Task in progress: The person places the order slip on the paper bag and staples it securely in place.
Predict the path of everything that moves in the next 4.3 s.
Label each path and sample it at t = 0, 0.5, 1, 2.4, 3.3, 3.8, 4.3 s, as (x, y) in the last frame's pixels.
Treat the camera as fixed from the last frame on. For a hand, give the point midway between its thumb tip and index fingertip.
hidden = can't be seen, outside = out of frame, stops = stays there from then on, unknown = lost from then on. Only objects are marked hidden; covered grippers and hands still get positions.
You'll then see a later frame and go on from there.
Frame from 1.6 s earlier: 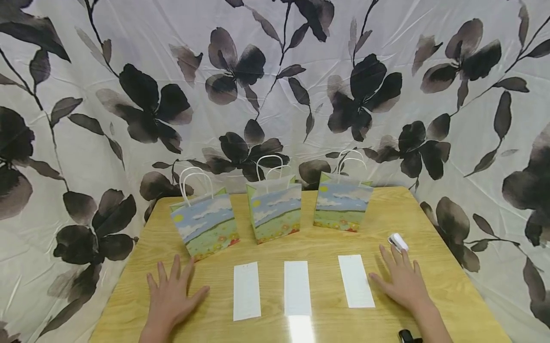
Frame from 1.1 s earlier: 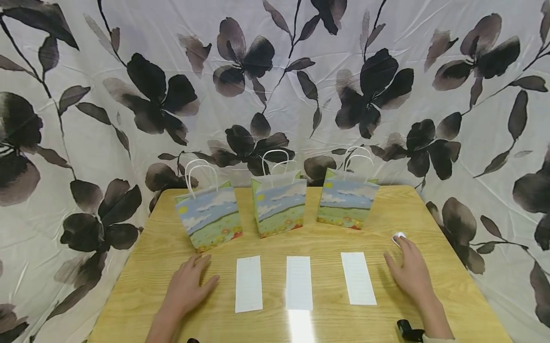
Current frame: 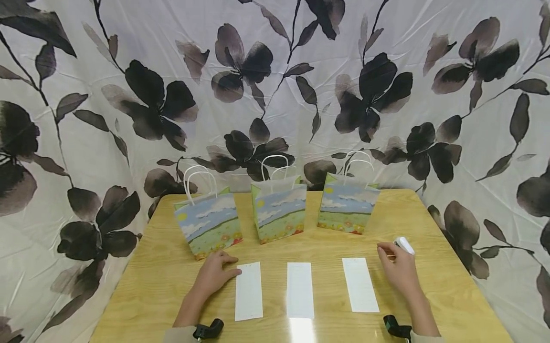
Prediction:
white paper order slip: (249, 292) (250, 287) (247, 286) (217, 233) (207, 216) (210, 214) (211, 215)
left hand: (234, 264) (232, 266) (230, 264) (197, 227) (187, 207) stops
right hand: (368, 246) (380, 241) (391, 240) (348, 236) (312, 244) (288, 246) (241, 220)

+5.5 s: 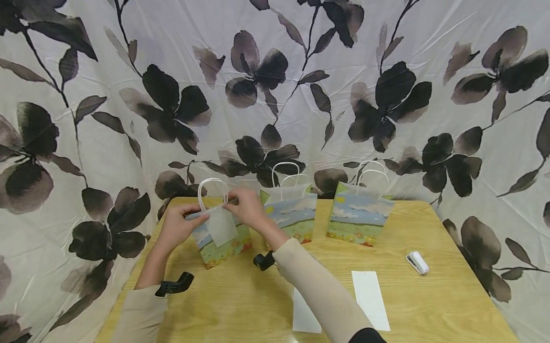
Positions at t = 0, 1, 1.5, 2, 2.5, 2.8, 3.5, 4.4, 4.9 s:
small white stapler: (418, 263) (418, 263) (418, 263) (418, 263) (418, 263) (418, 263) (418, 263) (419, 260) (410, 246)
right hand: (217, 204) (219, 204) (219, 203) (238, 211) (341, 205) (383, 210) (416, 243) (406, 255) (395, 244)

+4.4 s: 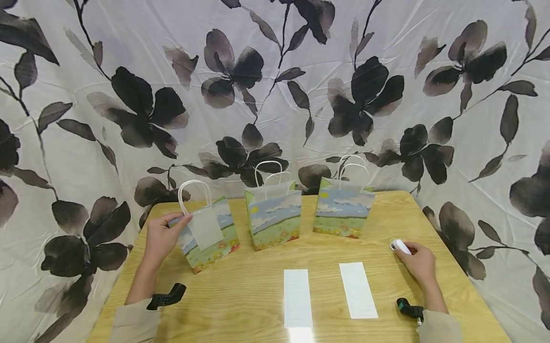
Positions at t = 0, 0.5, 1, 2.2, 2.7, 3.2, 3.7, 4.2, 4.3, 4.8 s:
small white stapler: (400, 249) (391, 236) (367, 233) (258, 234) (217, 219) (196, 209) stops
right hand: (389, 245) (378, 235) (351, 227) (244, 233) (205, 221) (186, 211) (188, 215) stops

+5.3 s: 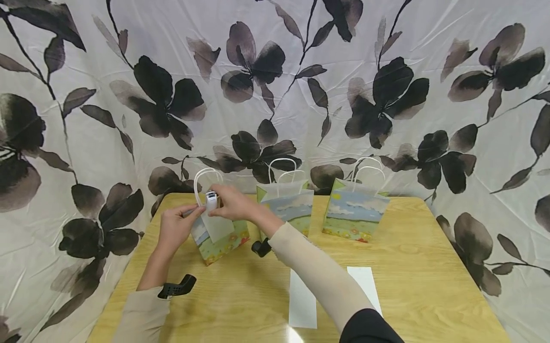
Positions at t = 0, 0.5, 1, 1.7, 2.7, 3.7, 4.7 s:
small white stapler: (211, 202) (232, 187) (318, 189) (403, 224) (422, 253) (415, 262) (422, 267)
left hand: (197, 206) (198, 206) (199, 207) (195, 207) (208, 256) (258, 270) (288, 266)
right hand: (202, 204) (220, 189) (293, 187) (376, 215) (404, 247) (402, 257) (376, 243)

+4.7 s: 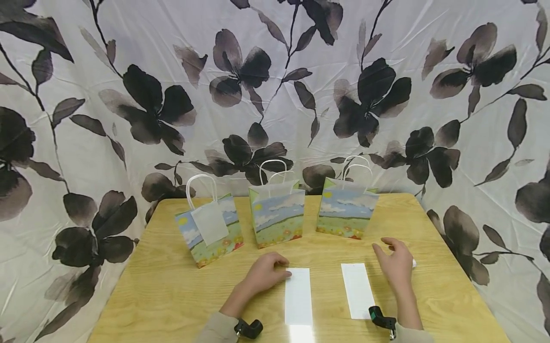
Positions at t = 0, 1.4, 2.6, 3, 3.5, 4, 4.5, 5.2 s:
white paper order slip: (298, 295) (295, 285) (278, 231) (272, 225) (273, 216) (274, 214) (275, 214) (279, 214)
left hand: (283, 266) (281, 262) (265, 225) (259, 214) (257, 203) (258, 200) (260, 199) (262, 196)
right hand: (367, 239) (291, 259) (298, 226) (296, 196) (287, 186) (278, 194) stops

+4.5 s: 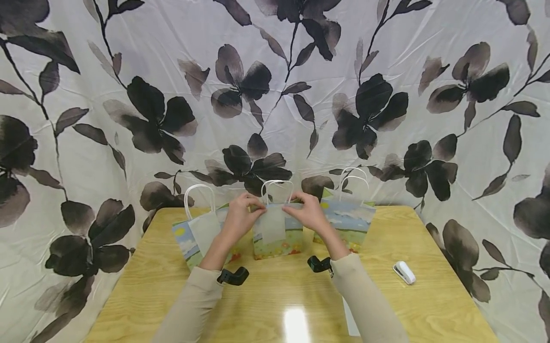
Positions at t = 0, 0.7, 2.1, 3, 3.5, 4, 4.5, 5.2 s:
small white stapler: (405, 272) (405, 272) (405, 272) (405, 272) (404, 273) (404, 270) (394, 261) (342, 252)
right hand: (276, 205) (279, 205) (290, 201) (392, 244) (395, 257) (391, 266) (379, 256) (324, 249)

